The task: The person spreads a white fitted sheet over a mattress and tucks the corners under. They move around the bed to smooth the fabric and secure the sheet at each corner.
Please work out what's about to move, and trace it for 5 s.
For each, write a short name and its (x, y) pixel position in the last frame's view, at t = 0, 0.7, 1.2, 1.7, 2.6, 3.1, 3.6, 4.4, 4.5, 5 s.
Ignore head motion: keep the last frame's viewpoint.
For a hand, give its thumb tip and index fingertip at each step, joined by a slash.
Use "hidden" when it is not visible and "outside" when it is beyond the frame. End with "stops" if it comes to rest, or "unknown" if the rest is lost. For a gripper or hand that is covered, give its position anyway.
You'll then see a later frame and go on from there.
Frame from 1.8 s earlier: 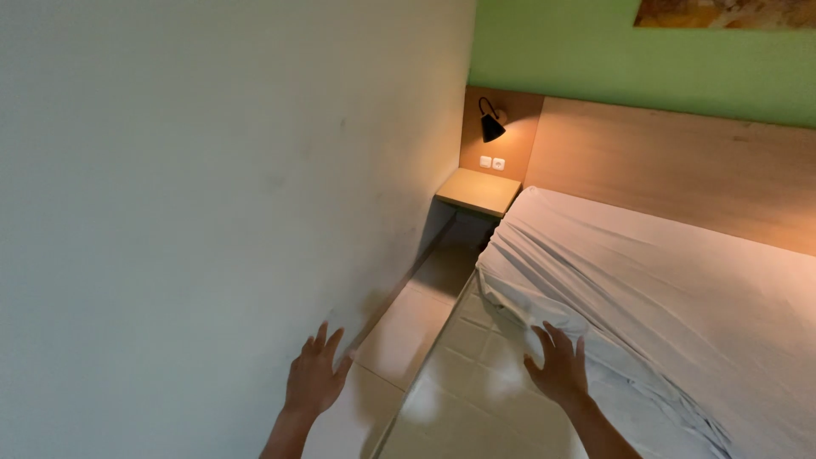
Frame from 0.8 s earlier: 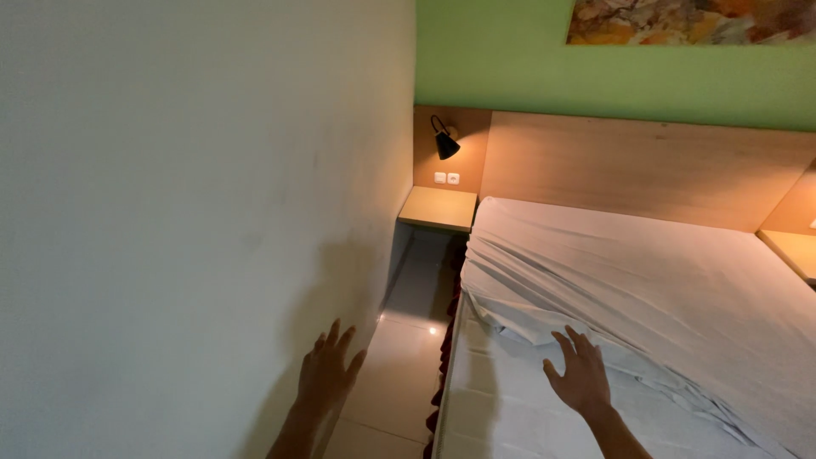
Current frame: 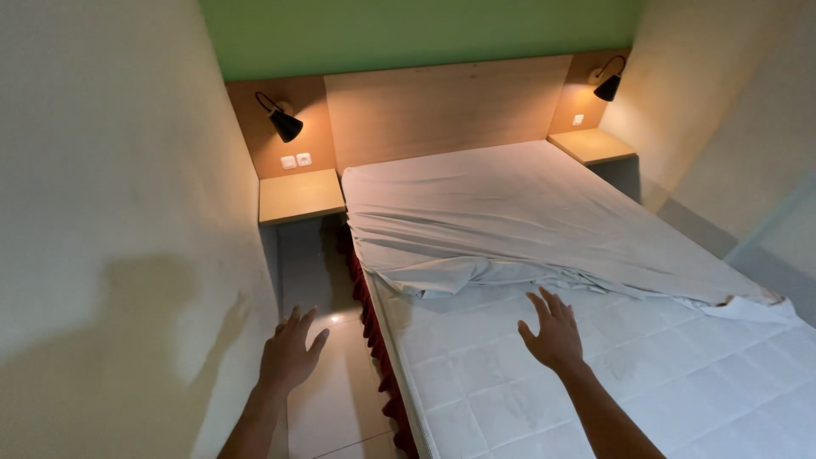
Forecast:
white fitted sheet: (510, 223) (510, 223) (510, 223) (510, 223) (510, 223) (510, 223) (439, 256) (430, 262) stops
left hand: (325, 333)/(312, 309) (339, 304)/(332, 282) (366, 248)/(362, 232) (366, 234)/(362, 224) (400, 268)/(400, 254) (413, 278)/(411, 261) (412, 279)/(409, 261) (413, 284)/(411, 267) (413, 284)/(410, 268) (415, 268)/(411, 255)
right hand: (521, 324)/(531, 293) (507, 318)/(518, 289) (486, 272)/(496, 249) (474, 251)/(482, 231) (444, 276)/(457, 259) (429, 289)/(438, 265) (423, 292)/(434, 266) (422, 286)/(435, 271) (423, 285)/(435, 272) (425, 271)/(439, 255)

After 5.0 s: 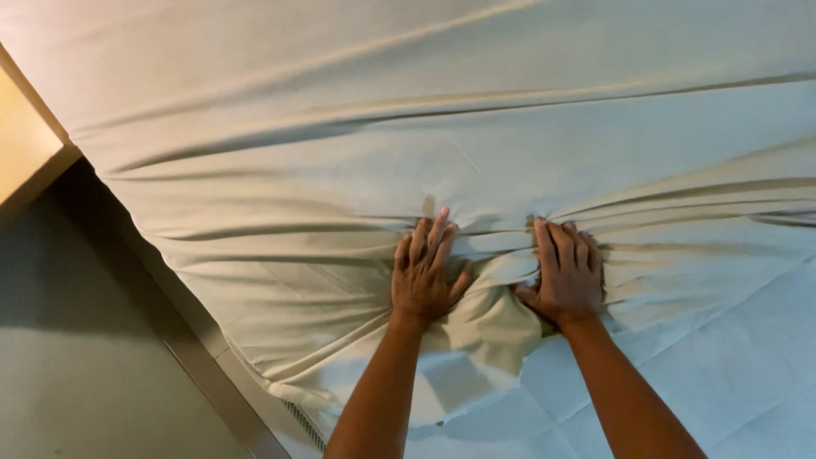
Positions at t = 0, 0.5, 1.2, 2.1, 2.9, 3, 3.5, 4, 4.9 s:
white fitted sheet: (446, 147) (466, 148) (474, 167) (455, 182) (462, 168) (464, 167) (460, 165) (456, 169) (474, 170)
left hand: (470, 266)/(450, 225) (447, 315)/(446, 285) (448, 354)/(445, 315) (436, 350)/(437, 308) (447, 380)/(437, 333) (448, 384)/(437, 339) (454, 380)/(438, 333) (462, 391)/(439, 337) (465, 411)/(473, 367)
right hand: (508, 281)/(540, 223) (505, 335)/(520, 296) (500, 367)/(525, 317) (490, 357)/(515, 309) (501, 387)/(503, 337) (500, 391)/(503, 342) (496, 383)/(503, 338) (496, 383)/(504, 337) (498, 385)/(501, 352)

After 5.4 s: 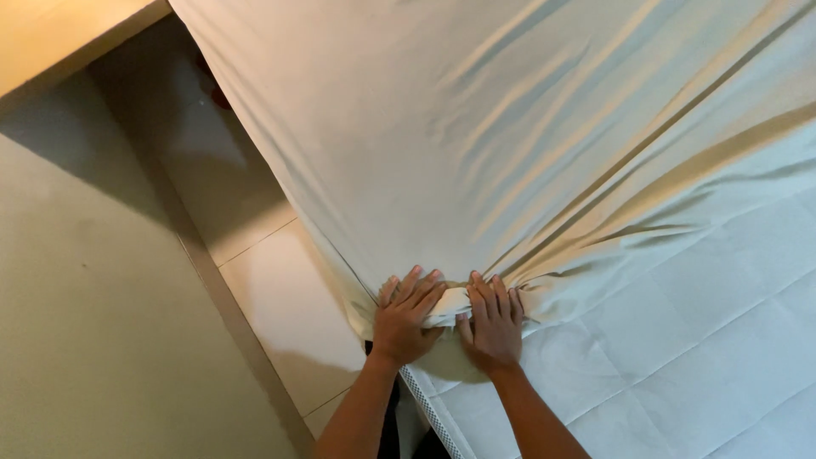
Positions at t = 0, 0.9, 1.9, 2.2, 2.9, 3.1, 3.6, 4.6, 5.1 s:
white fitted sheet: (478, 121) (468, 135) (465, 140) (471, 133) (537, 17) outside outside outside outside
left hand: (441, 328)/(442, 286) (452, 324)/(445, 282) (454, 327)/(446, 281) (451, 326)/(443, 279) (494, 262)/(490, 217) (505, 234)/(504, 193) (504, 210)/(518, 176) (518, 211)/(539, 149) (476, 211)/(506, 175)
right hand: (460, 313)/(470, 286) (466, 319)/(475, 288) (467, 313)/(475, 285) (465, 310)/(475, 282) (523, 247)/(538, 214) (537, 221)/(558, 177) (531, 218)/(547, 163) (552, 210)/(560, 175) (511, 228)/(559, 152)

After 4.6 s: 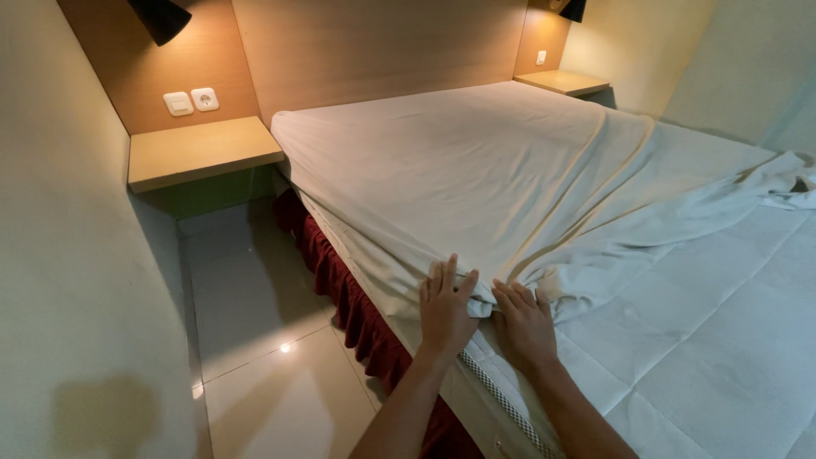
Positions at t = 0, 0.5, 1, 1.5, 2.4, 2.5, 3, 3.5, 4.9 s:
white fitted sheet: (504, 179) (507, 182) (505, 179) (505, 191) (521, 180) (520, 177) (513, 170) (503, 174) (498, 208)
left hand: (474, 317)/(476, 270) (444, 319)/(459, 287) (430, 319)/(447, 280) (437, 364)/(448, 320) (486, 312)/(498, 282) (475, 295)/(489, 268) (477, 292)/(473, 250) (462, 294)/(467, 272) (496, 368)/(502, 341)
right hand: (497, 314)/(495, 288) (471, 327)/(486, 268) (476, 307)/(484, 260) (491, 304)/(483, 273) (503, 307)/(513, 248) (504, 306)/(515, 246) (507, 283)/(504, 258) (475, 305)/(487, 258) (512, 360)/(499, 312)

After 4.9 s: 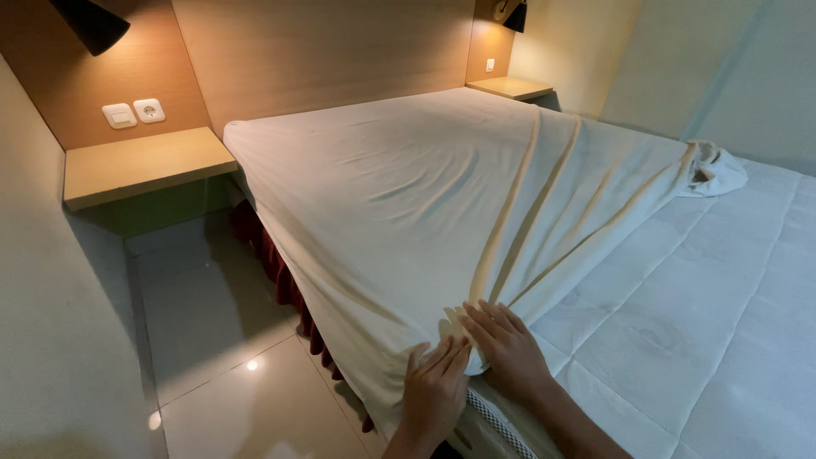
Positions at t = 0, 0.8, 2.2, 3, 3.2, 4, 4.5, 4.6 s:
left hand: (462, 369)/(466, 342) (470, 365)/(452, 322) (462, 405)/(435, 353) (439, 388)/(419, 348) (430, 376)/(424, 349) (500, 418)/(454, 342) (475, 400)/(478, 375) (478, 405)/(480, 381)
right hand: (477, 359)/(461, 313) (475, 360)/(464, 311) (485, 400)/(445, 331) (455, 398)/(442, 344) (453, 401)/(442, 345) (461, 371)/(449, 324) (502, 401)/(482, 308) (498, 394)/(475, 310)

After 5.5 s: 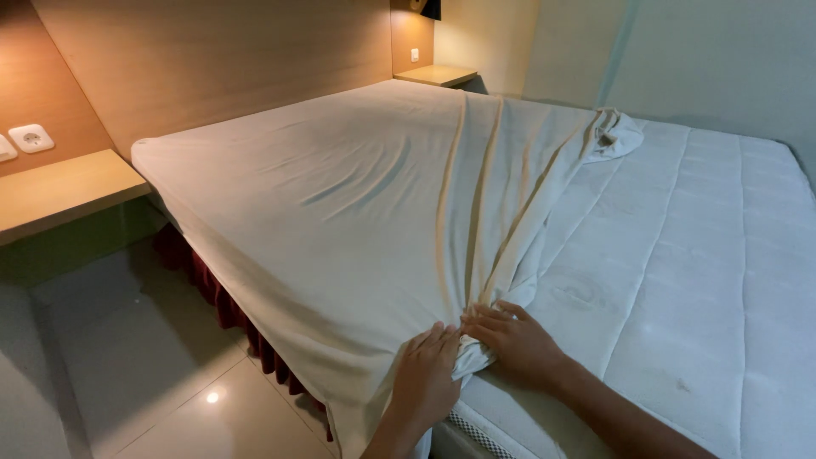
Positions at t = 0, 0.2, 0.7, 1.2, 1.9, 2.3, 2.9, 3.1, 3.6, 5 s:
white fitted sheet: (383, 214) (383, 209) (380, 201) (380, 206) (384, 207) (400, 217) (386, 213) (391, 220) (393, 216) (387, 221)
left hand: (457, 371)/(456, 332) (455, 389)/(460, 343) (496, 363)/(467, 292) (477, 341)/(477, 314) (470, 390)/(455, 335) (458, 403)/(456, 364) (418, 401)/(422, 368) (435, 425)/(433, 382) (366, 377)/(354, 335) (376, 341)/(377, 329)
right hand: (480, 360)/(464, 329) (495, 331)/(477, 274) (477, 306)/(464, 284) (488, 328)/(479, 300) (506, 350)/(491, 300) (460, 407)/(427, 332) (454, 414)/(419, 337) (449, 453)/(411, 365) (385, 373)/(379, 326) (395, 366)/(385, 345)

